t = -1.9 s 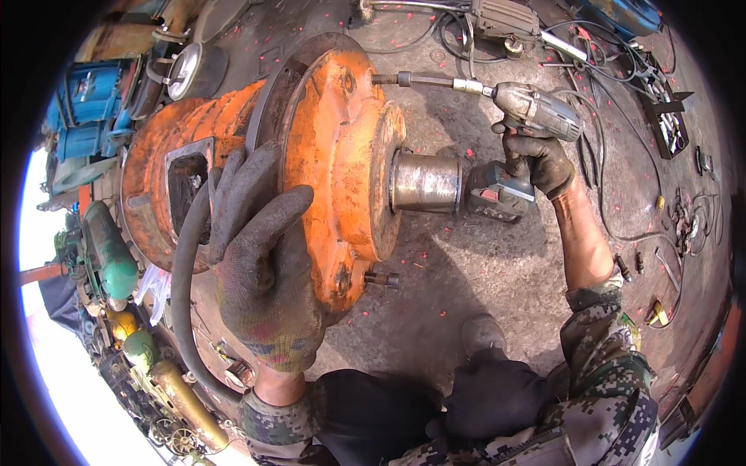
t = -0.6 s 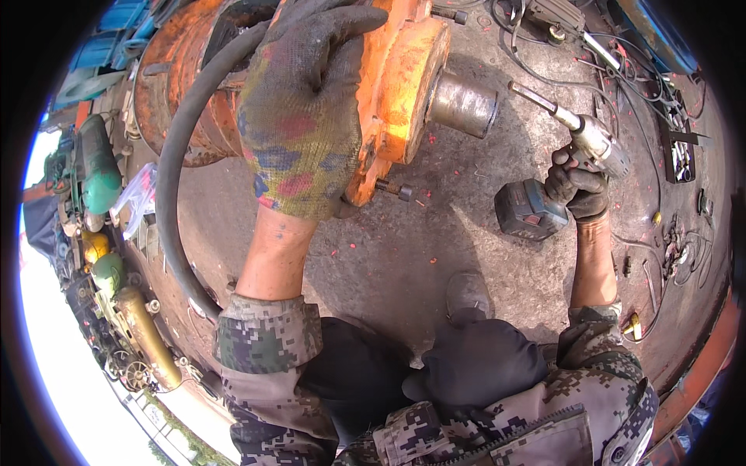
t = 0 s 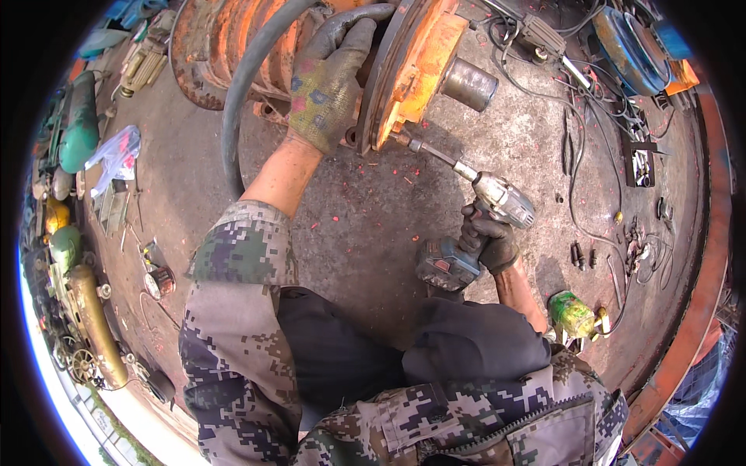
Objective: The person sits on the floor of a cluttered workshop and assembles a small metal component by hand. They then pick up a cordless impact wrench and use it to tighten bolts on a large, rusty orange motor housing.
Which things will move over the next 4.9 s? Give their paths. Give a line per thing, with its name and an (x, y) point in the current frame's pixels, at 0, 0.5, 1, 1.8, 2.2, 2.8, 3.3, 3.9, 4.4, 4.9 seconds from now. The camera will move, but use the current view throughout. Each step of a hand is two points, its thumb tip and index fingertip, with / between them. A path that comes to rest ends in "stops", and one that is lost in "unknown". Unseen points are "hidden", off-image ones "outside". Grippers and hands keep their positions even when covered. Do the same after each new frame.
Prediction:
cordless impact wrench: (490, 212) (489, 214) (494, 208) (494, 206) (493, 205) (523, 204) (520, 219) stops
left hand: (363, 19)/(381, 10) (350, 27)/(376, 18) (341, 30)/(371, 15) (331, 25)/(367, 15) (335, 24)/(368, 15) (401, 33)/(404, 22) (511, 45)/(500, 21) unknown
right hand: (476, 223)/(465, 211) (472, 225)/(462, 209) (474, 221)/(474, 208) (477, 218)/(474, 208) (479, 218)/(473, 206) (510, 214)/(503, 198) (519, 214)/(522, 215) unknown

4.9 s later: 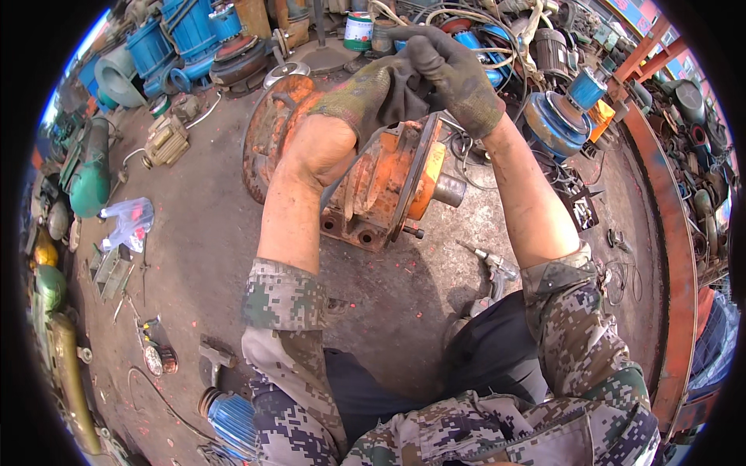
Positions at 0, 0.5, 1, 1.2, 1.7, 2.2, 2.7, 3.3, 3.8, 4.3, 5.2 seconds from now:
right hand: (409, 44)/(393, 37) (441, 26)/(439, 37) (413, 34)/(416, 49) (421, 39)/(421, 57) (428, 44)/(425, 63) (414, 41)/(411, 59) (439, 25)/(414, 35) (369, 69)/(383, 60) (360, 80)/(362, 77) (313, 139)/(311, 129) (274, 172)/(266, 156)

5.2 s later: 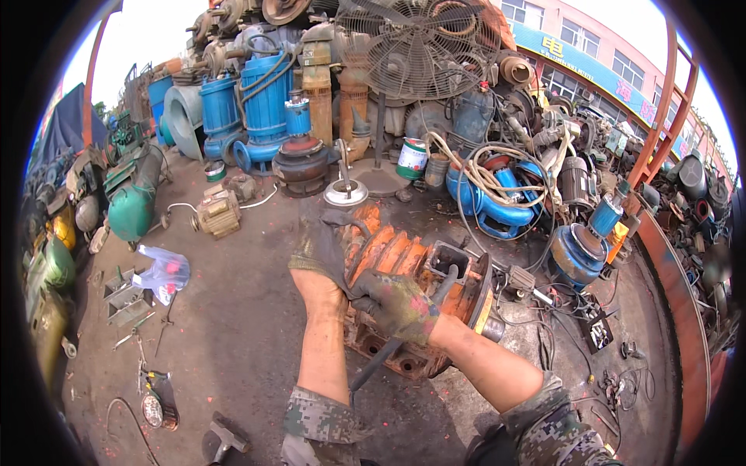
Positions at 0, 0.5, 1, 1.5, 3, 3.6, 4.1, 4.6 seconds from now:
cordless impact wrench: (521, 396) (521, 396) (521, 396) (521, 396) (521, 396) (539, 363) (530, 316) (532, 307)
left hand: (322, 230)/(321, 215) (396, 224)/(412, 208) (395, 212)/(442, 207) (411, 243)/(394, 227) (477, 289)/(479, 269) (470, 288)/(473, 270) (466, 289)/(467, 273) (465, 292)/(467, 276)
right hand: (362, 306)/(358, 290) (388, 318)/(386, 305) (417, 333)/(420, 323) (454, 292)/(449, 275) (523, 426)/(531, 430) (524, 385)/(518, 378) (511, 337)/(506, 335) (516, 326)/(503, 326)

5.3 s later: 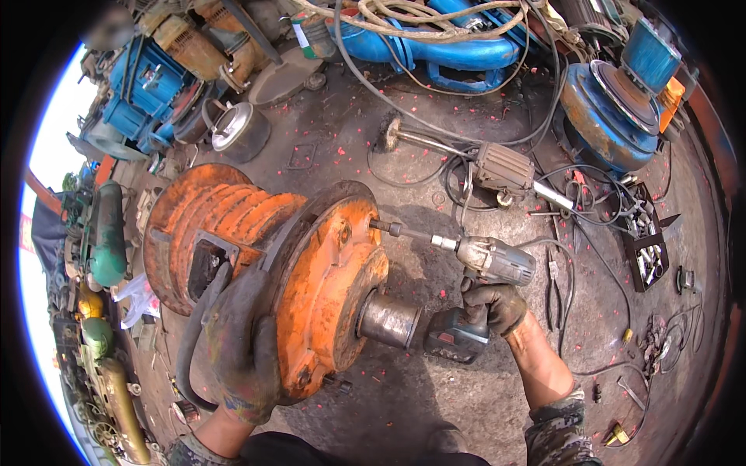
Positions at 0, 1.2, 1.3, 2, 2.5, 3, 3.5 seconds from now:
cordless impact wrench: (485, 275) (510, 270) (515, 274) (482, 387) (505, 371) (515, 353) (516, 355)
left hand: (256, 323)/(255, 282) (255, 319)/(256, 283) (254, 320)/(255, 283) (215, 385)/(238, 348) (229, 355)/(264, 349) (235, 357)/(265, 344) (235, 357)/(265, 344)
right hand: (466, 306)/(474, 300) (491, 298)/(484, 272) (494, 299)/(487, 274) (439, 429)/(433, 410) (437, 428)/(426, 411) (441, 422)/(437, 393) (439, 423)/(436, 411)

